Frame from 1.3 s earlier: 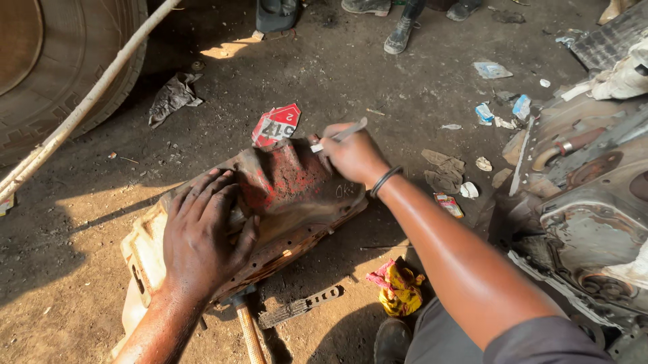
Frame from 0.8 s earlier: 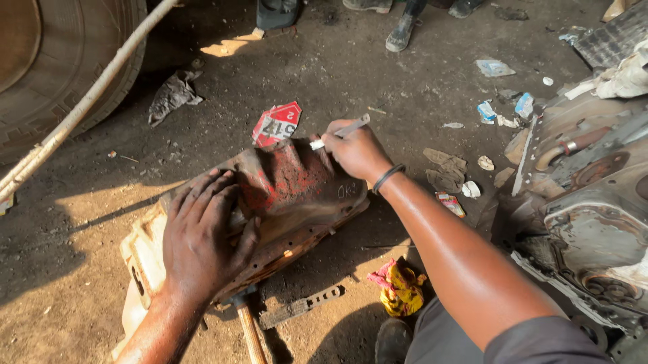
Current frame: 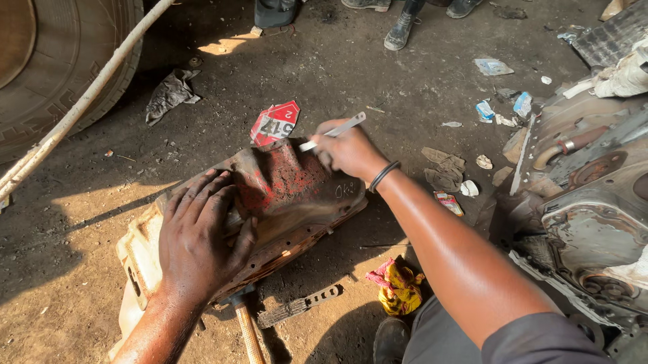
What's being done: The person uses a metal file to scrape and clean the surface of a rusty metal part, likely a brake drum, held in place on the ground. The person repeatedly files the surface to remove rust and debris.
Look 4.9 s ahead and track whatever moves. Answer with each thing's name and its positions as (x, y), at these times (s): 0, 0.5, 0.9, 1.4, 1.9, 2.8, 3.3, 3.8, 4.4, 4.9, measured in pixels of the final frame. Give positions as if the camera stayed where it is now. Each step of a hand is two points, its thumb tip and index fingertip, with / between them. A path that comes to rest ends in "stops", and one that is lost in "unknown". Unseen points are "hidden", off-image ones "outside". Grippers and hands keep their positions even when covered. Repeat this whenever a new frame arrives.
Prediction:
flat metal file: (333, 132) (328, 147) (331, 153) (326, 148) (329, 151) (329, 147) (341, 135) (339, 132) (345, 140) (342, 139)
right hand: (311, 143)/(317, 155) (309, 156)/(318, 161) (301, 163)/(311, 163) (310, 147)/(317, 147) (304, 164)/(308, 164) (304, 152)/(309, 154) (324, 135)/(329, 147) (320, 134)/(321, 145) (327, 144)/(329, 153) (324, 136)/(328, 145)

